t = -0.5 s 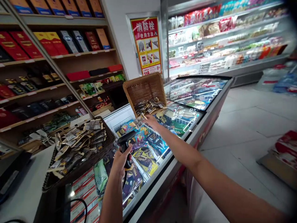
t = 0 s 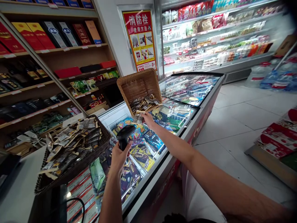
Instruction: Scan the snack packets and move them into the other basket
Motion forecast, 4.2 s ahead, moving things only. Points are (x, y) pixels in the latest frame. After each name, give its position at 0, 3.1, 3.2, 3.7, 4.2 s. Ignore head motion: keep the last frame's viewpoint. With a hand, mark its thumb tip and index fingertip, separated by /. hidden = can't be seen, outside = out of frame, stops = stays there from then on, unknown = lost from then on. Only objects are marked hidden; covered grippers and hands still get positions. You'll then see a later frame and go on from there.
clear gold-edged snack packet: hidden (130, 113) (137, 117) stops
right hand: (140, 114)/(142, 116) (132, 113)/(134, 113) (139, 113)/(140, 114) (141, 113)/(145, 115) (140, 114)/(143, 116)

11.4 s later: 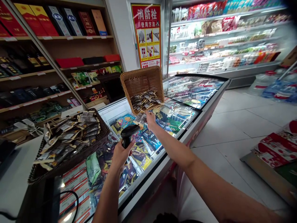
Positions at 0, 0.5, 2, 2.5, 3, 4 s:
black handheld barcode scanner: (129, 133) (131, 132) hidden hidden (122, 134) (129, 132)
clear gold-edged snack packet: hidden hidden (85, 122) (82, 126) (139, 113) (142, 118)

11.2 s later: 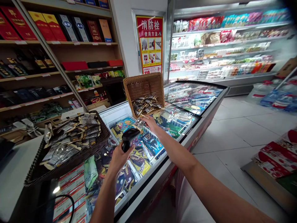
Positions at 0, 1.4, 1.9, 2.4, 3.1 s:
clear gold-edged snack packet: hidden hidden (85, 138) (142, 116) (144, 120)
right hand: (140, 119)/(143, 118) (58, 144)/(69, 139) (84, 138)/(86, 136) (143, 112)/(145, 114) (145, 115)/(148, 117)

